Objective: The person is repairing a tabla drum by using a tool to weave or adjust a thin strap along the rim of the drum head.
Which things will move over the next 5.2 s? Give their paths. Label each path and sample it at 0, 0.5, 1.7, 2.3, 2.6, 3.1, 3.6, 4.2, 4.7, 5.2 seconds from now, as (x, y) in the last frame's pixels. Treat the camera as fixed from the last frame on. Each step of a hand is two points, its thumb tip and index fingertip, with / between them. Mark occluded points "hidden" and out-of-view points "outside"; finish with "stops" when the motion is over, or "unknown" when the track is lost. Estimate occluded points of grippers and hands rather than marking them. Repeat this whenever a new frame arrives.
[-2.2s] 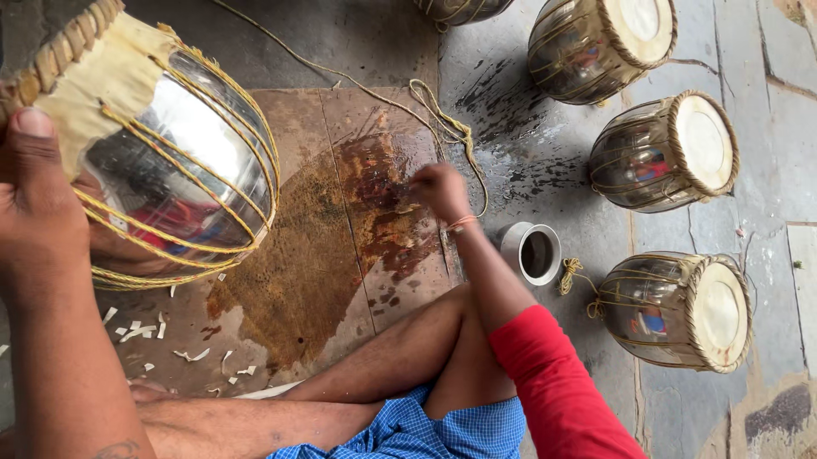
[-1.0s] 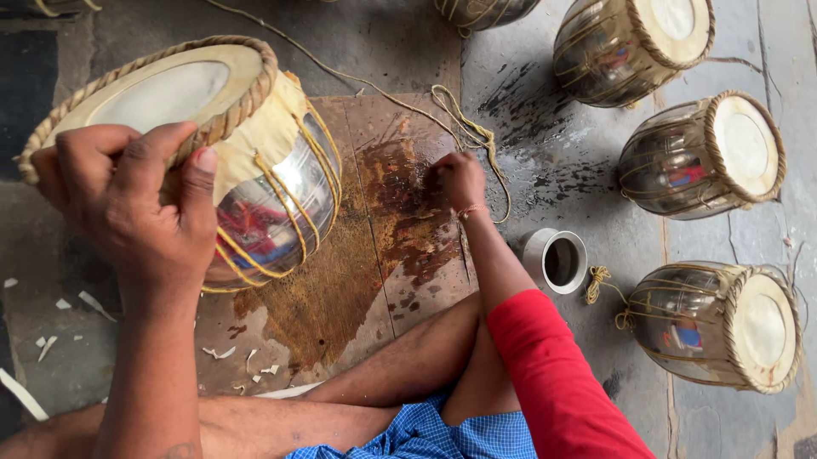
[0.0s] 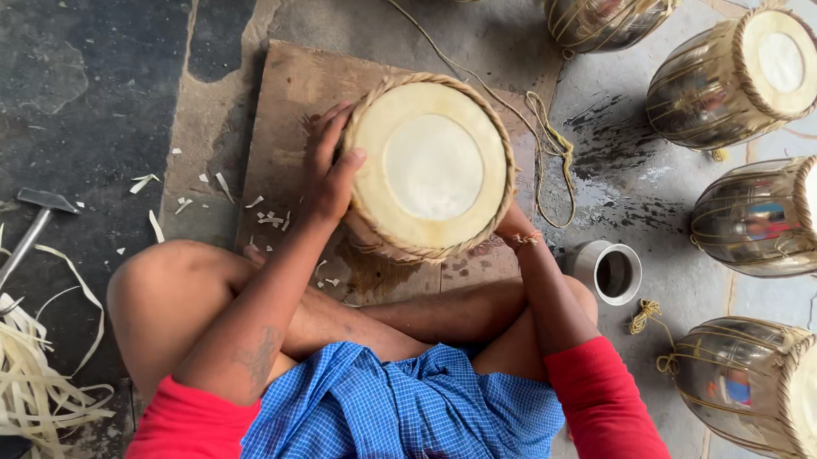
small dark wet sponge: (524, 181) (538, 181) (524, 180) (537, 181) (529, 186) (632, 250) (588, 320) hidden hidden hidden
left hand: (358, 155)/(348, 108) (283, 174)/(283, 177) (275, 212)/(270, 214) (286, 124)/(285, 122) (226, 118)/(226, 118) unknown
right hand: (469, 216)/(469, 188) (540, 179)/(542, 162) (528, 178)/(527, 166) (533, 186)/(531, 175) (531, 186)/(531, 174) (630, 239)/(638, 232) (588, 326)/(595, 315) (605, 246)/(610, 233) (548, 204)/(554, 190) unknown

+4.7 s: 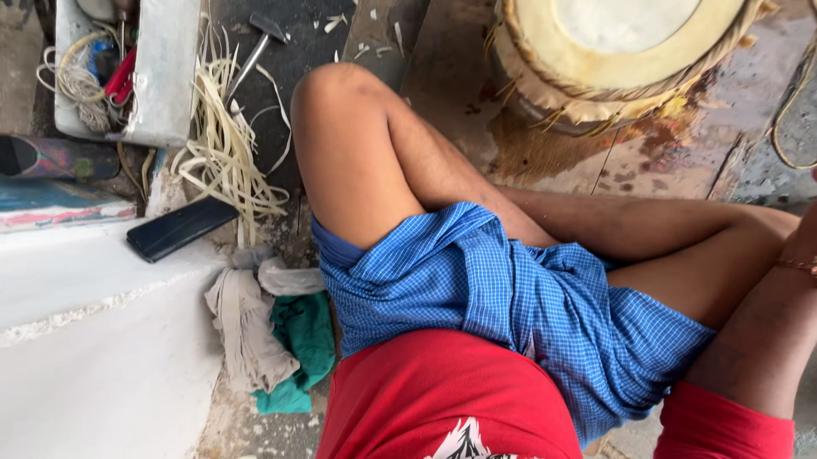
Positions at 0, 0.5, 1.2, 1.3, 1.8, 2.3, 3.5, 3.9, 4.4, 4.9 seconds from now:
awl with dark wooden handle: hidden hidden (266, 178) (234, 168) (639, 270) (670, 253) (742, 242) (746, 250) (759, 243) (760, 255)
left hand: (254, 273)/(255, 278) (281, 300)/(283, 306) (285, 188)/(263, 178) (258, 184)/(238, 177) (643, 297)/(619, 261) (672, 274)/(652, 247) (555, 243)/(541, 241) (552, 247)/(545, 237) (582, 250)/(599, 252) (579, 315)/(585, 292)

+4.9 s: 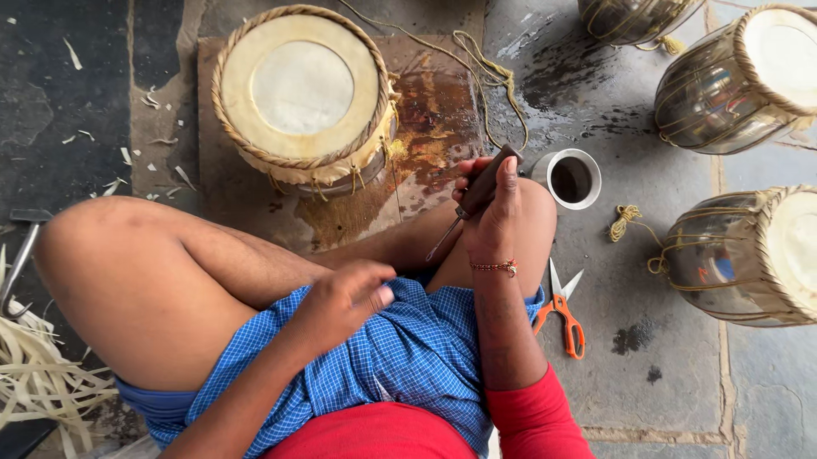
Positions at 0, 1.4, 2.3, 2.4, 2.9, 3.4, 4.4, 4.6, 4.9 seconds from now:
tabla drum with steel body and braided rim: (306, 98) (306, 98) (311, 97) (325, 104) (345, 130) (353, 133) (343, 124) stops
awl with dark wooden handle: (481, 189) (465, 131) (459, 133) (461, 130) (461, 128) (466, 126) (614, 209) (622, 182) (646, 71)
left hand: (387, 296)/(389, 276) (313, 234)/(321, 233) (266, 105)/(222, 60) (265, 96)/(244, 53) (283, 63)/(295, 40) (280, 57)/(291, 45) (314, 126)/(313, 101) (302, 136)/(303, 111) (307, 136)/(308, 111)
right hand: (513, 164)/(483, 164) (483, 104)/(470, 102) (446, 111)/(452, 109) (447, 111)/(451, 110) (444, 123)/(445, 119) (449, 115)/(453, 113) (599, 203)/(619, 194) (607, 176)/(631, 158) (650, 64)/outside

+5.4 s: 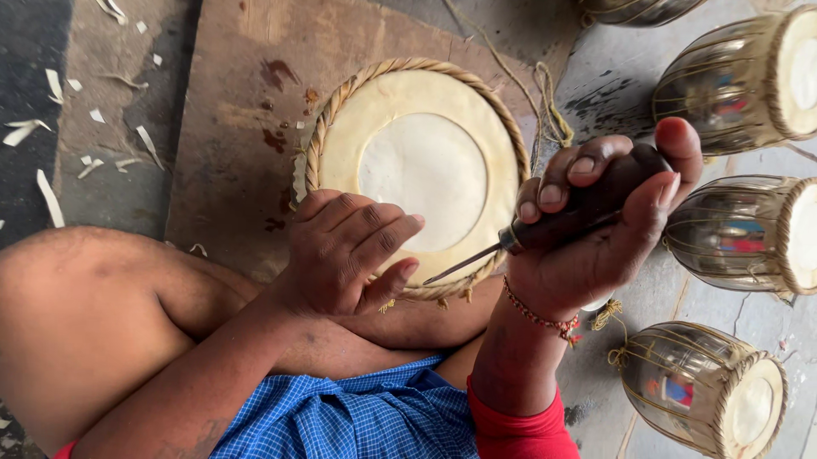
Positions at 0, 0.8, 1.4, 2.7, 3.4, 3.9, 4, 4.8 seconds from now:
tabla drum with steel body and braided rim: (419, 179) (410, 167) (437, 166) (436, 227) stops
awl with dark wooden handle: (574, 210) (447, 183) (447, 255) (479, 297) stops
thin pale rawhide strap: hidden hidden hidden outside (383, 448) (454, 413) (450, 409) outside
left hand: (416, 261)/(419, 218) (386, 236)/(406, 192) (393, 242)/(412, 202) outside outside outside outside outside/(469, 437)
right hand: (671, 201)/(653, 159) (472, 139)/(420, 137) (523, 252)/(509, 291) (467, 326)/(457, 312) (428, 391)/(411, 375) (571, 304)/(562, 288) (580, 296)/(576, 282) outside

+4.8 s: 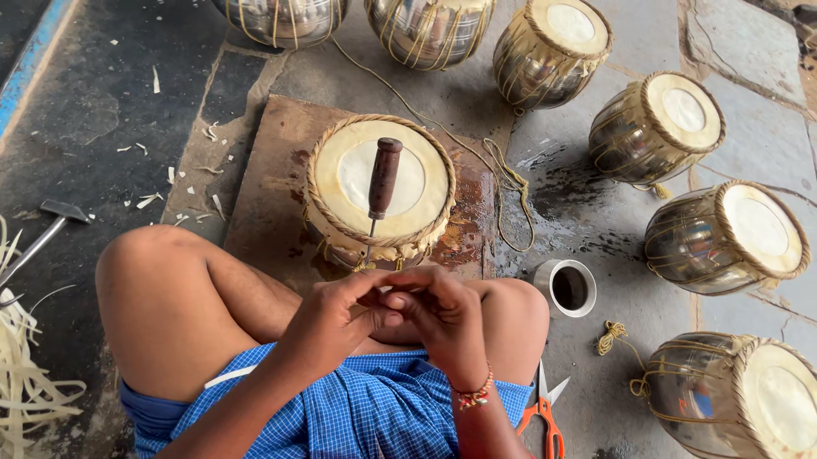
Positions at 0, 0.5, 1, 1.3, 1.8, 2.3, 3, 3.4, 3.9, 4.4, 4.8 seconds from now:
tabla drum with steel body and braided rim: (380, 189) (380, 189) (380, 189) (380, 189) (380, 189) (380, 189) (380, 189) (380, 189) (380, 189) (382, 181) (391, 175)
awl with dark wooden handle: (382, 182) (382, 182) (382, 182) (382, 182) (384, 194) (387, 192) (389, 183) (389, 183) (383, 192) (381, 191) (388, 162)
thin pale rawhide strap: (243, 372) (321, 349) (330, 340) (328, 340) (317, 337) (322, 338) (333, 349) (326, 346) (322, 339) (350, 267) (350, 267)
left hand: (396, 315)/(396, 274) (364, 272)/(363, 266) (357, 270)/(353, 265) (358, 270)/(356, 265) (358, 273)/(356, 268) (370, 276)/(367, 271) (375, 270)/(374, 267) (372, 268)/(370, 263) (373, 267)/(368, 263) (367, 260)/(387, 240) (381, 241)/(398, 220)
right hand: (389, 297)/(390, 281) (402, 278)/(409, 260) (409, 248)/(413, 241) (388, 157)/(416, 127) (385, 137)/(383, 145) (386, 135)/(385, 138) (382, 274)/(382, 263) (392, 270)/(394, 262) (383, 143)/(392, 124) (388, 150)/(381, 133) (403, 113)/(383, 106)

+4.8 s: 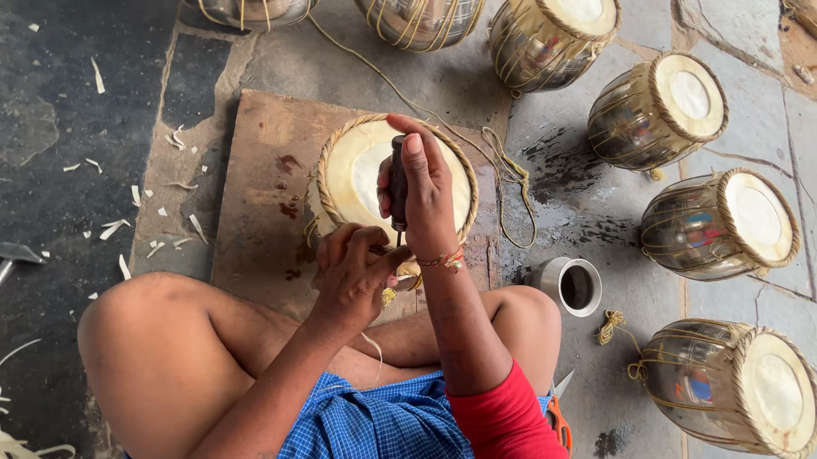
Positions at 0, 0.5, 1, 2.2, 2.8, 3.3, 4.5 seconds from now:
tabla drum with steel body and braided rim: (396, 193) (409, 204) (403, 200) stops
awl with dark wooden handle: (400, 189) (516, 71) (438, 379) (427, 370) stops
thin pale rawhide strap: (375, 347) (375, 347) (375, 347) (471, 262) (438, 230) (443, 237) (473, 236)
left hand: (393, 273)/(412, 251) (388, 284)/(414, 276) (375, 277)/(366, 246) (385, 302)/(368, 294) (382, 303)/(380, 303) (379, 299)/(382, 295) (392, 280)/(393, 284)
right hand: (422, 138)/(391, 123) (565, 12)/outside (411, 388)/(399, 352) (435, 235)/(430, 232) (407, 255)/(414, 245) (407, 269)/(411, 257) (450, 230)/(452, 213)

